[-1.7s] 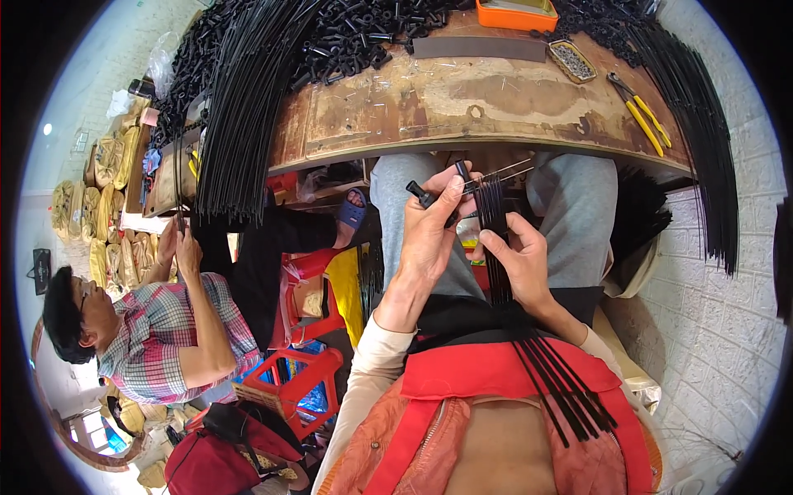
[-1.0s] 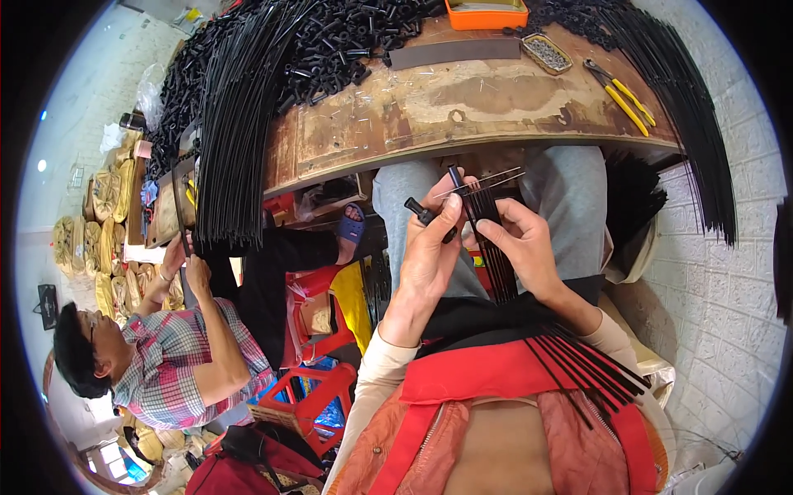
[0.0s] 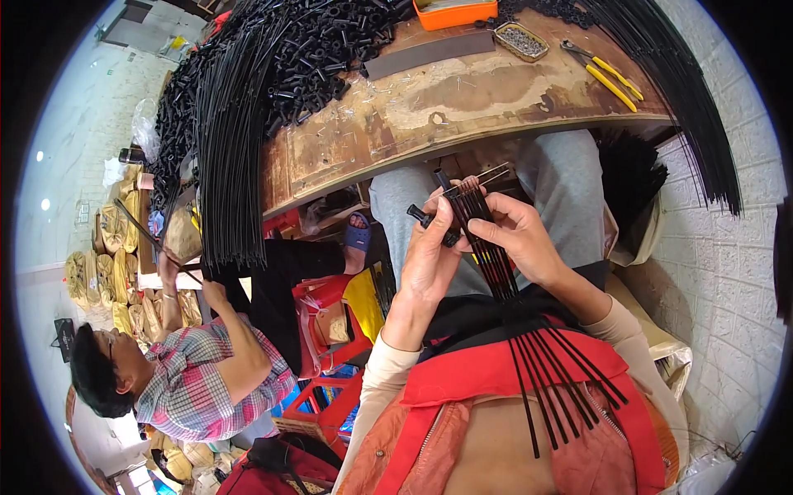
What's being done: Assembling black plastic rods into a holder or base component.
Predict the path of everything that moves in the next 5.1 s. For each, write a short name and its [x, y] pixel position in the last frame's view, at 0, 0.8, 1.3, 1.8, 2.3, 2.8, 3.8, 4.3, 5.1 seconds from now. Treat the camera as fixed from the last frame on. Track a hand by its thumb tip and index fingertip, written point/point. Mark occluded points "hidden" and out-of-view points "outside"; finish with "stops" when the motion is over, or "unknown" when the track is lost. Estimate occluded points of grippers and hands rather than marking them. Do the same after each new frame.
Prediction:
bundle of thin black umbrella ribs: [504, 291] [502, 290] [504, 289] [503, 287] [504, 290] [504, 290] [506, 290] [453, 227] [413, 215]
black plastic tubular runner: [430, 223] [434, 223] [440, 164] [440, 154] [441, 153] [443, 156] [436, 164] [408, 162] [375, 162]
left hand: [439, 198]/[461, 183] [442, 196]/[460, 175] [483, 160]/[491, 143] [450, 165]/[441, 150] [443, 159]/[440, 144] [453, 165]/[440, 144] [442, 197]/[426, 145] [429, 205]/[413, 183] [397, 200]/[395, 171]
right hand: [474, 226]/[468, 220] [474, 224]/[459, 200] [477, 226]/[460, 203] [477, 220]/[462, 200] [477, 219]/[461, 199] [476, 216]/[460, 195] [475, 219]/[454, 204] [456, 211]/[442, 181] [428, 210]/[420, 208]

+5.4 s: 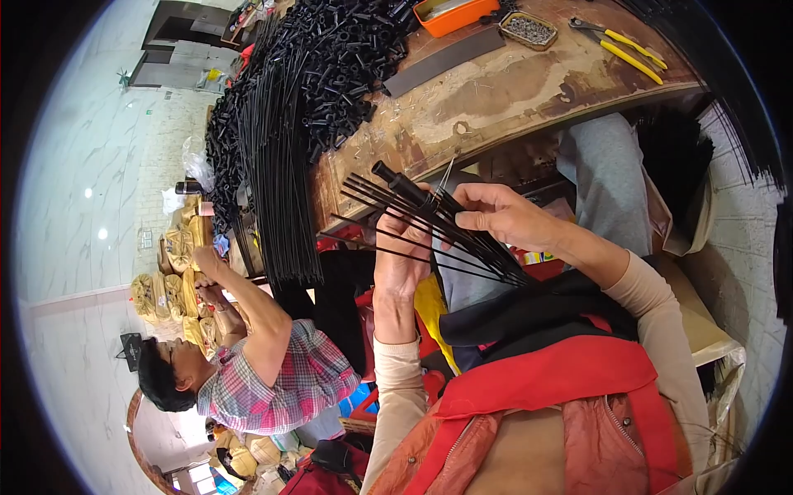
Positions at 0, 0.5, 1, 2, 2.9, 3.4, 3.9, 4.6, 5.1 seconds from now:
bundle of thin black umbrella ribs: [444, 230] [453, 230] [427, 229] [445, 232] [441, 227] [441, 226] [445, 224] stops
black plastic tubular runner: [401, 184] [405, 173] [394, 167] [419, 171] stops
left hand: [423, 216]/[423, 187] [419, 188]/[436, 177] [434, 204]/[422, 189] [461, 204]/[453, 191] [462, 202]/[459, 191] [461, 202]/[452, 186] [466, 201]/[455, 187] [466, 200]/[464, 188] [462, 202]/[465, 190]
right hand: [457, 220]/[449, 222] [464, 218]/[458, 218] [450, 221]/[447, 207] [468, 218]/[468, 204] [471, 214]/[474, 211] [479, 224]/[466, 200] [486, 217]/[464, 198] [480, 217]/[477, 209] [473, 212]/[450, 212]

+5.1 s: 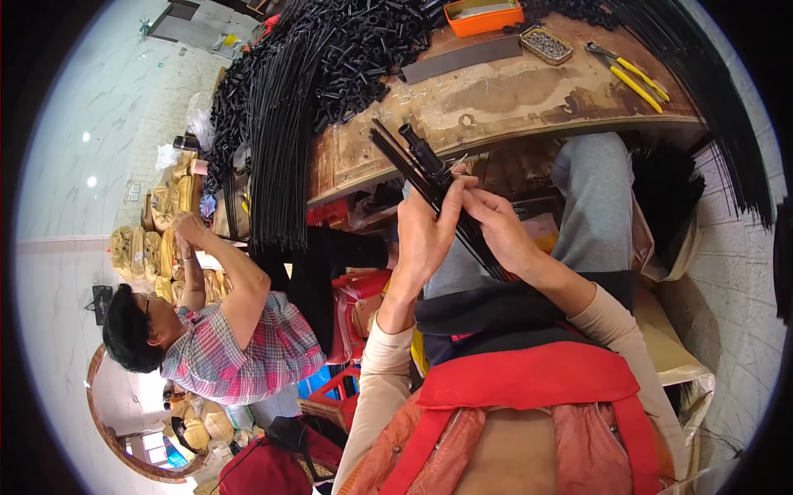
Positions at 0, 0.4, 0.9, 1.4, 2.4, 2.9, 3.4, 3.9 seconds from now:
bundle of thin black umbrella ribs: [444, 207] [438, 204] [456, 197] [459, 207] [478, 222] [482, 210] [475, 201] [473, 200]
black plastic tubular runner: [423, 152] [421, 165] [443, 168] [449, 168] [494, 196] [493, 187] [479, 170] [477, 171]
yellow-handled cutting pliers: [628, 73] [628, 73] [625, 65] [576, 200] [554, 257] [560, 245] [554, 207] [552, 208]
left hand: [459, 185]/[463, 176] [457, 186]/[472, 192] [469, 190]/[474, 176] [495, 201]/[495, 185] [519, 242]/[529, 199] [517, 229]/[530, 196] [511, 208]/[523, 182] [503, 210]/[518, 191]
right hand: [467, 198]/[444, 195] [473, 209]/[455, 208] [620, 83]/[632, 71] [576, 201]/[569, 207] [567, 292]/[561, 253] [570, 289]/[572, 252] [582, 256]/[579, 226] [574, 249]/[571, 218]

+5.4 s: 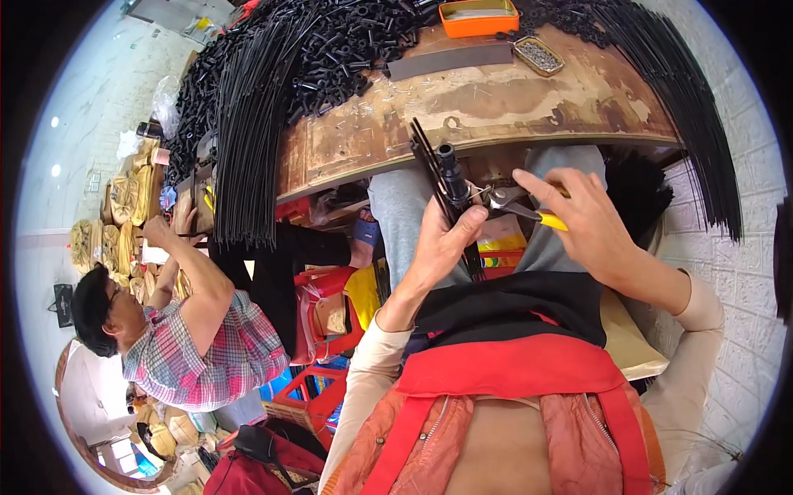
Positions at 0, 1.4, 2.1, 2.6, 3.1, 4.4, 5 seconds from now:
bundle of thin black umbrella ribs: [451, 208] [467, 214] [455, 205] [451, 204] [449, 210] [444, 201] [456, 188]
black plastic tubular runner: [452, 174] [478, 190] [465, 169] [459, 165] [452, 172] [445, 175] [463, 153]
yellow-handled cutting pliers: [540, 209] [558, 245] [542, 205] [538, 200] [532, 208] [532, 197] [531, 51]
left hand: [482, 207]/[477, 201] [501, 227]/[486, 215] [492, 216]/[480, 210] [488, 204]/[492, 178] [485, 213]/[497, 184] [470, 197]/[479, 170] [469, 172]/[489, 172]
right hand: [544, 224]/[521, 184] [560, 281]/[540, 243] [553, 237]/[547, 190] [557, 232]/[543, 188] [550, 233]/[539, 193] [539, 200]/[541, 190] [542, 52]/[544, 49]

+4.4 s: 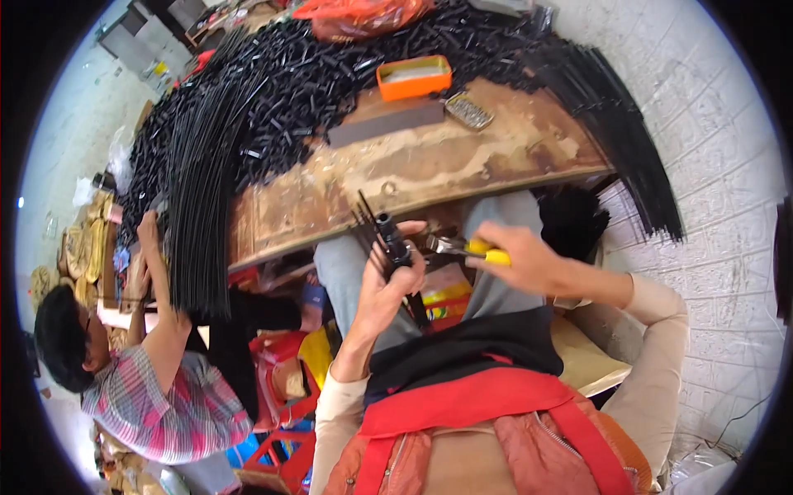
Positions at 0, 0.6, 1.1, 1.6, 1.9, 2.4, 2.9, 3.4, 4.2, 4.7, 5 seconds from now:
bundle of thin black umbrella ribs: [393, 264] [403, 250] [403, 277] [396, 283] [399, 285] [397, 281] [393, 273] [403, 277] [397, 270] [367, 275] [311, 257]
black plastic tubular runner: [392, 239] [408, 216] [406, 237] [402, 249] [406, 251] [402, 247] [396, 239] [412, 246] [393, 229] [347, 225] [215, 283]
yellow-handled cutting pliers: [475, 250] [471, 105] [493, 82] [463, 237] [466, 249] [463, 248] [455, 240] [479, 286] [467, 253] [489, 159] [489, 159]
left hand: [416, 259]/[423, 232] [415, 235]/[433, 232] [415, 260]/[433, 251] [378, 271]/[426, 236] [381, 273]/[432, 240] [381, 271]/[428, 235] [369, 258]/[422, 226] [382, 261]/[436, 257] [372, 246]/[423, 233] [361, 244]/[370, 240] [229, 268]/[249, 247]
right hand: [481, 253]/[483, 242] [481, 106]/[483, 102] [473, 103]/[469, 104] [432, 265]/[432, 263] [433, 274]/[432, 270] [429, 273]/[428, 268] [452, 261]/[458, 262] [482, 296]/[475, 284] [472, 265]/[473, 247] [450, 295]/[445, 286] [491, 284]/[463, 241]

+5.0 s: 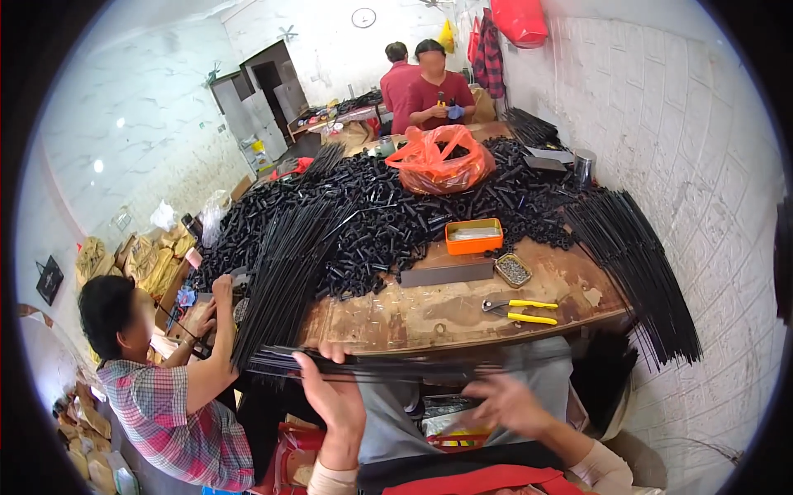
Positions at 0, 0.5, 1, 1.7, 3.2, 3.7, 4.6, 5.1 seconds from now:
bundle of thin black umbrella ribs: [365, 368] [561, 376] [467, 409] [455, 417] [460, 387] [445, 394] [445, 419] [456, 404]
left hand: [302, 355]/[321, 347] [441, 405]/[463, 413] [462, 400]/[465, 382] [459, 408]/[449, 405] [462, 381]/[457, 376] [453, 379]/[441, 375] [465, 394]/[472, 375] [469, 386]/[476, 368]
right hand: [501, 411]/[485, 378] [568, 380]/[577, 347] [470, 401]/[465, 383] [456, 409]/[472, 402] [511, 247]/[513, 242] [498, 269]/[496, 266] [473, 369]/[472, 361] [485, 359]/[482, 357]

